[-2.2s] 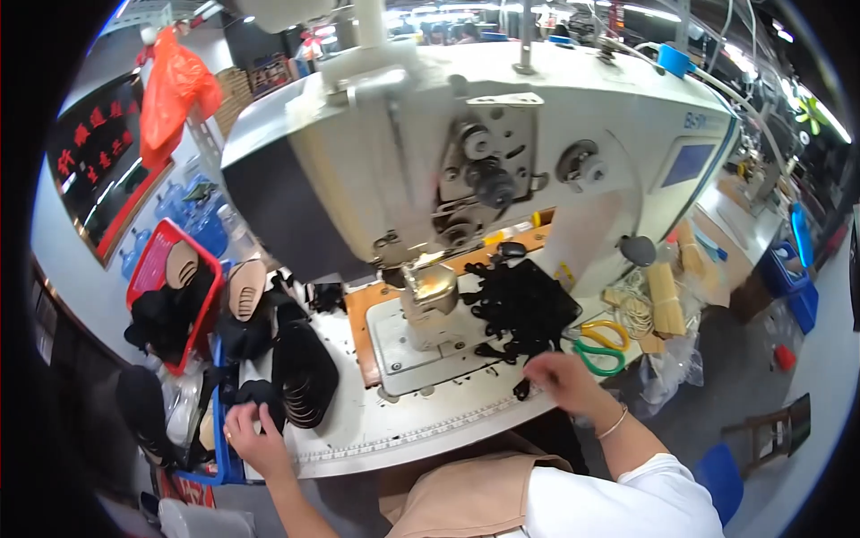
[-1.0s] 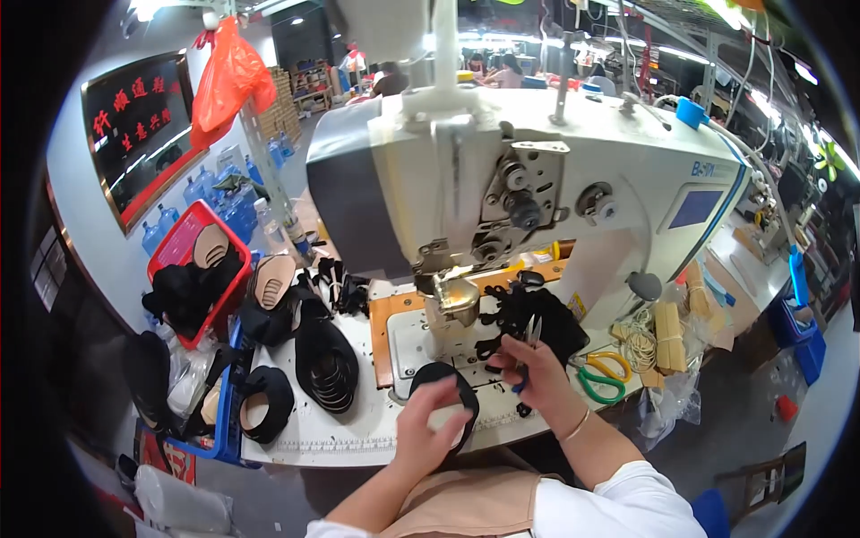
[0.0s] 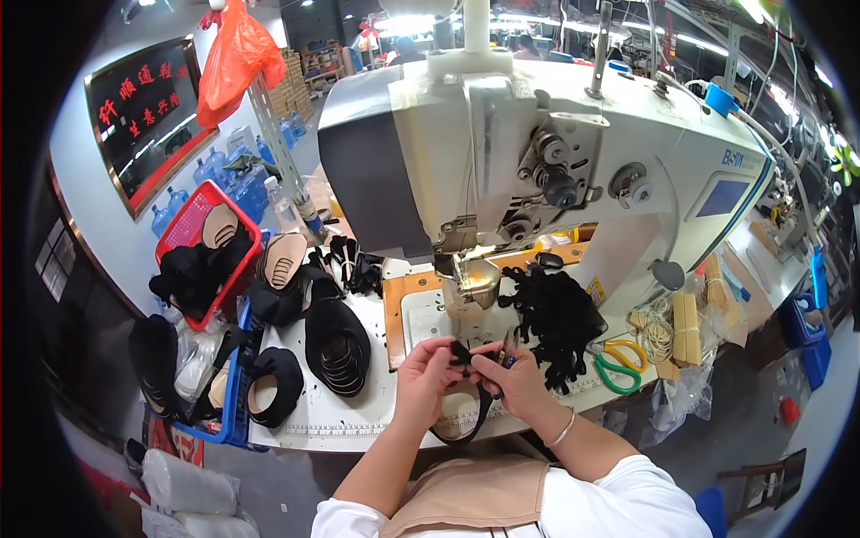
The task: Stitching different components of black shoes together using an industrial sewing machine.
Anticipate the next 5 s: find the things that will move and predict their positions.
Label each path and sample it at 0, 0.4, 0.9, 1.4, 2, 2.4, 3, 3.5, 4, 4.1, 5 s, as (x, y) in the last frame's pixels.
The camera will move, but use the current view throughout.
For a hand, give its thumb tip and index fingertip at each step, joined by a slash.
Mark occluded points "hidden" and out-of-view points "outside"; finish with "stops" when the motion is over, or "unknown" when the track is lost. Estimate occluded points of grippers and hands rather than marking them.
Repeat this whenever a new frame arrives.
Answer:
black shoe upper with tan lining: (464, 399) (467, 398) (463, 399) (463, 380) (471, 390) (473, 386) (465, 384) (466, 386) (467, 404) stops
small thread snips with blue handle: (507, 355) (497, 355) (496, 356) (518, 356) (529, 363) (517, 375) (518, 374) (511, 372) (517, 354) (518, 350) (509, 347)
small black ribbon bow: (464, 355) (460, 354) (450, 350) (491, 355) (497, 374) (473, 386) (475, 387) (469, 390) (467, 342) (471, 350) (466, 352)
left hand: (449, 354)/(452, 348) (445, 357)/(451, 354) (425, 357)/(432, 351) (439, 382)/(433, 368) (458, 392)/(468, 389) (449, 376)/(471, 379) (461, 392)/(462, 384) (450, 382)/(462, 380) (466, 357)/(475, 346) (459, 360)/(467, 354) (453, 357)/(456, 354)
right hand: (474, 363)/(470, 358) (466, 362)/(465, 359) (475, 352)/(467, 355) (497, 357)/(499, 357) (507, 378)/(507, 370) (495, 391)/(506, 390) (495, 389)/(500, 384) (491, 388)/(501, 384) (477, 364)/(474, 360) (488, 348)/(488, 347) (480, 351)/(478, 348)

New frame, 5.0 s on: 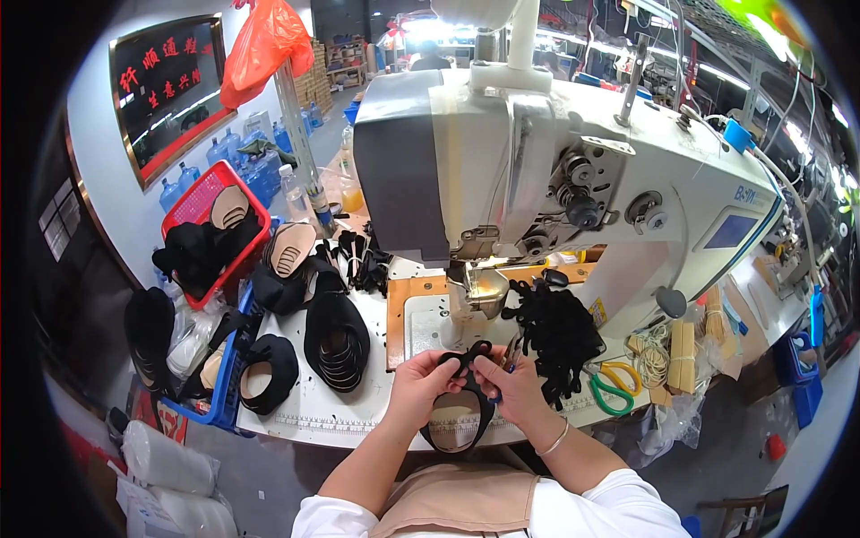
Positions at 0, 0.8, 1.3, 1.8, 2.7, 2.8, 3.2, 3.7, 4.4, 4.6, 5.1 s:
black shoe upper with tan lining: (460, 409) (466, 412) (475, 414) (474, 410) (474, 413) (477, 414) (477, 414) (477, 394) (470, 395) stops
small thread snips with blue handle: (509, 358) (495, 366) (499, 352) (513, 347) (513, 363) (512, 360) (505, 363) (550, 381) (522, 387) (515, 396) (510, 394)
small black ribbon bow: (466, 358) (469, 364) (460, 357) (465, 357) (480, 365) (484, 368) (475, 367) (522, 372) (477, 393) (468, 394) (466, 395)
left hand: (453, 362)/(456, 359) (476, 375)/(482, 370) (459, 358)/(464, 352) (451, 363)/(451, 359) (470, 378)/(472, 372) (469, 375)/(473, 371) (463, 376)/(465, 375) (460, 401)/(449, 386) (458, 391)/(468, 391) (451, 386)/(466, 392) (448, 383)/(464, 391)
right hand: (481, 358)/(479, 355) (476, 361)/(479, 359) (471, 352)/(472, 350) (484, 361)/(478, 357) (486, 377)/(485, 373) (479, 379)/(478, 366) (473, 373)/(476, 364) (537, 369)/(536, 370) (494, 395)/(497, 393) (487, 402)/(494, 398) (486, 400)/(495, 395)

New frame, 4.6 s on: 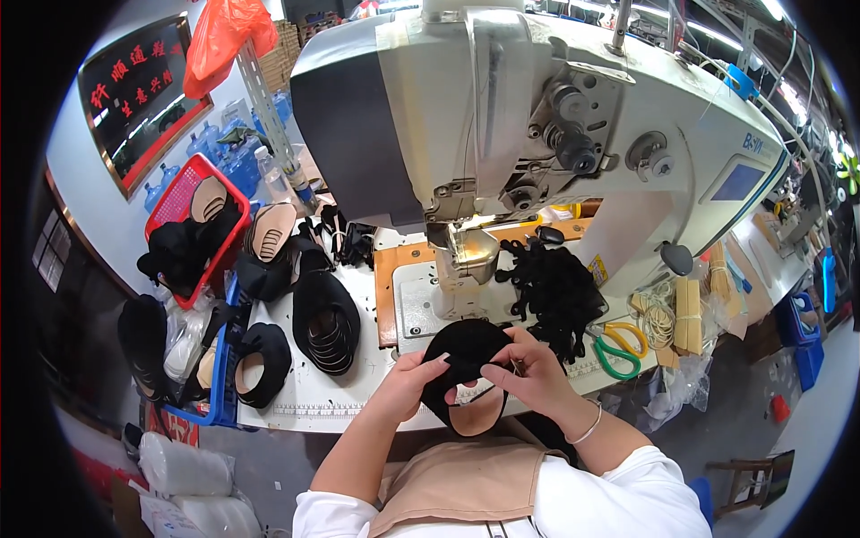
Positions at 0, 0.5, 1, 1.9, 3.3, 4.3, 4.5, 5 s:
black shoe upper with tan lining: (468, 367) (468, 362) (468, 357) (468, 299) (459, 288) (481, 280) stops
small thread snips with blue handle: (516, 366) (511, 365) (514, 326) (518, 253) (526, 260) (517, 297) (514, 297) (499, 294)
small black ribbon bow: (466, 367) (464, 369) (469, 360) (466, 279) hidden hidden hidden hidden
left hand: (447, 360)/(464, 366) (443, 358)/(462, 364) (459, 364)/(462, 357) (453, 284)/(450, 281) (428, 256)/(430, 243) (451, 306)/(472, 295) (450, 299)/(467, 285) (440, 285)/(456, 264)
right hand: (487, 375)/(493, 369) (485, 373)/(494, 366) (484, 363)/(486, 352) (480, 274)/(480, 274) (500, 235)/(496, 237) (485, 299)/(489, 291) (481, 296)/(481, 288) (471, 291)/(460, 292)

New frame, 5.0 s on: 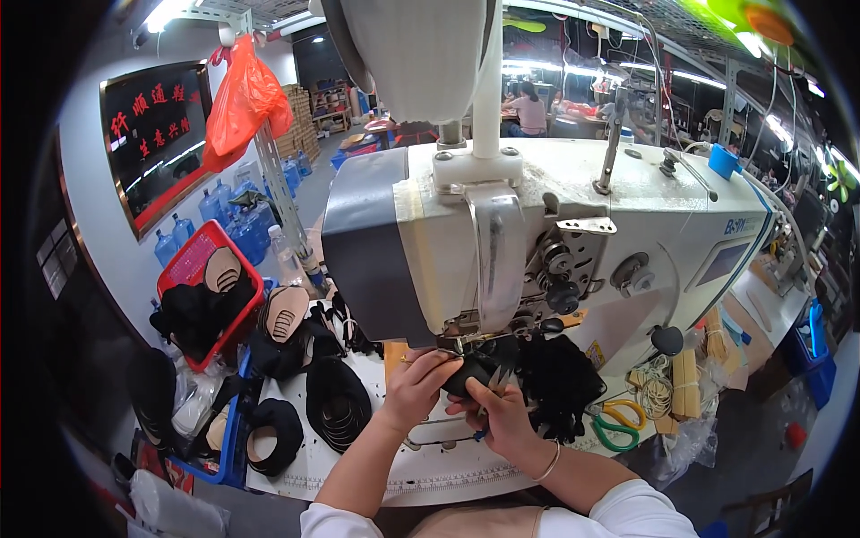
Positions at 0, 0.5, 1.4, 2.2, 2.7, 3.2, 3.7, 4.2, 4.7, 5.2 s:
black shoe upper with tan lining: (476, 371) (476, 371) (474, 370) (477, 367) (475, 359) (372, 405) (380, 417) (381, 426) (404, 424) (392, 458)
small thread snips with blue handle: (496, 385) (490, 387) (496, 384) (495, 379) (476, 414) (391, 413) (402, 417) (393, 426) (473, 394) (442, 400)
left hand: (443, 377)/(457, 360) (442, 376)/(457, 364) (443, 376)/(463, 366) (440, 374)/(455, 360) (441, 357)/(445, 344) (346, 399)/(360, 391) (352, 410)/(367, 401) (360, 414)/(377, 406) (362, 433)/(334, 405) (369, 444)/(369, 430)
right hand: (470, 383)/(461, 383) (466, 384)/(455, 389) (472, 383)/(462, 391) (471, 377)/(463, 387) (471, 424)/(467, 415) (403, 422)/(396, 403) (410, 426)/(404, 409) (408, 431)/(397, 418) (444, 405)/(433, 394) (427, 407)/(418, 419)

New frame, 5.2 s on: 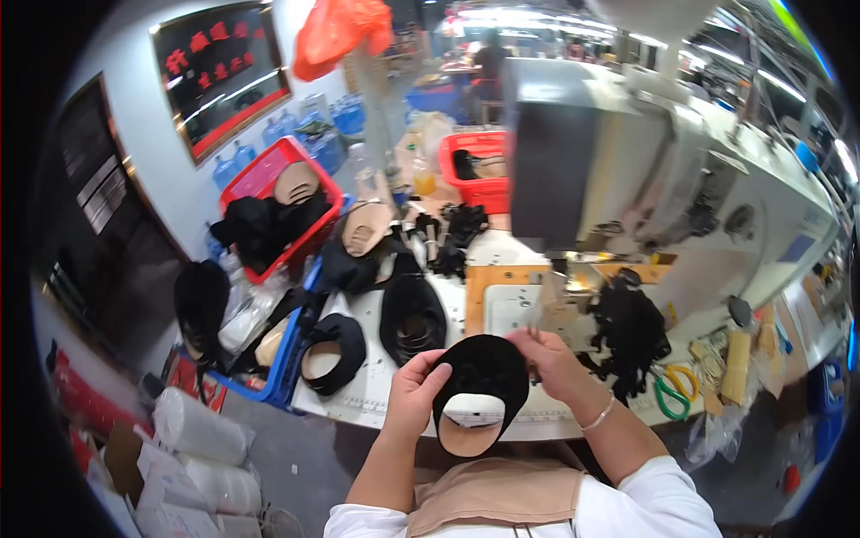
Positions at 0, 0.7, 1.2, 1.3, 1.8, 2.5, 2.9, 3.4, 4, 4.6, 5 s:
black shoe upper with tan lining: (478, 383) (338, 349) stops
black shoe upper with tan lining: (413, 317) (416, 320) (527, 382) stops
small thread snips with blue handle: (532, 331) (568, 341) (586, 346) (601, 339) (594, 347) (580, 362) (566, 366) hidden hidden hidden hidden
small black ribbon bow: hidden hidden hidden (598, 328) (553, 350) (536, 366) (542, 372) (528, 363) (538, 371) (538, 376) (531, 377)
left hand: (447, 368)/(449, 353) (428, 385)/(423, 375) (524, 435)/(518, 420) (523, 427)/(520, 408) (554, 365)/(558, 352) (516, 358)/(521, 355) (520, 360)/(522, 361) (520, 364)/(520, 360) (525, 374)/(526, 368) stops
right hand: (517, 335)/(503, 348) (531, 421)/(531, 414) (591, 349)/(597, 345) (601, 341)/(605, 333) (576, 373)/(574, 364) (554, 365)/(553, 368) (534, 378)/(538, 369) (568, 352)/(544, 356) (561, 365)/(543, 366) (561, 365)/(545, 368) (568, 364)/(557, 362)

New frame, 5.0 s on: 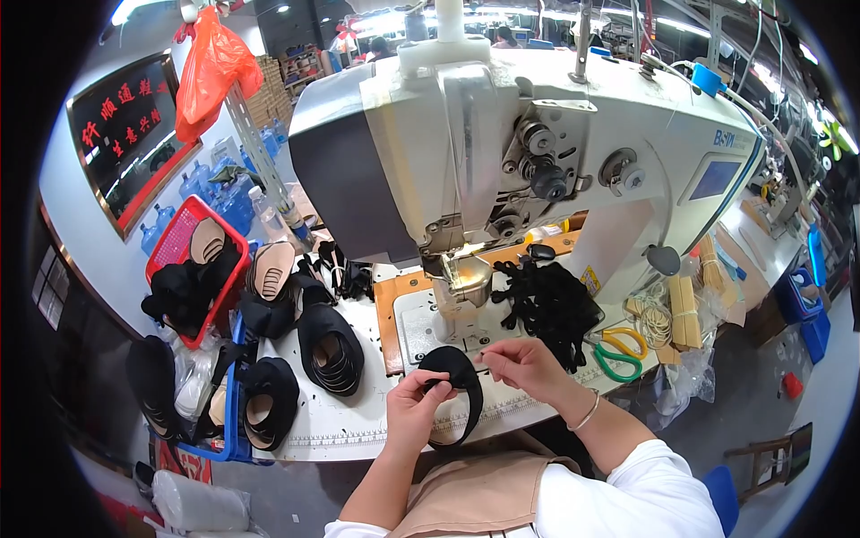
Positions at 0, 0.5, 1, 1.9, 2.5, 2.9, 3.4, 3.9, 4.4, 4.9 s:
black shoe upper with tan lining: (451, 390) (451, 392) (452, 381) (459, 377) (458, 375) (461, 374) (466, 320) (462, 309) (459, 307) (470, 292)
small thread snips with blue handle: hidden (494, 355) (510, 367) (506, 362) (496, 376) (504, 349) hidden hidden hidden (533, 302)
small black ribbon bow: (453, 381) (452, 374) (469, 369) (456, 370) (457, 383) (464, 377) (458, 295) hidden hidden hidden
left hand: (447, 384)/(447, 378) (424, 369)/(433, 366) (450, 397)/(431, 369) (432, 361)/(456, 366) (444, 383)/(456, 379) (456, 383)/(457, 373) (446, 299)/(446, 299) (438, 284)/(442, 279) (432, 285)/(438, 283) (444, 326)/(438, 311)
right hand: (485, 359)/(475, 359) (469, 375)/(472, 372) (485, 362)/(487, 365) (480, 366)/(484, 366) (469, 379)/(484, 377) (470, 373)/(477, 364) (470, 289)/(479, 294) (467, 273)/(463, 263) (473, 268)/(476, 268) (508, 295)/(510, 297)

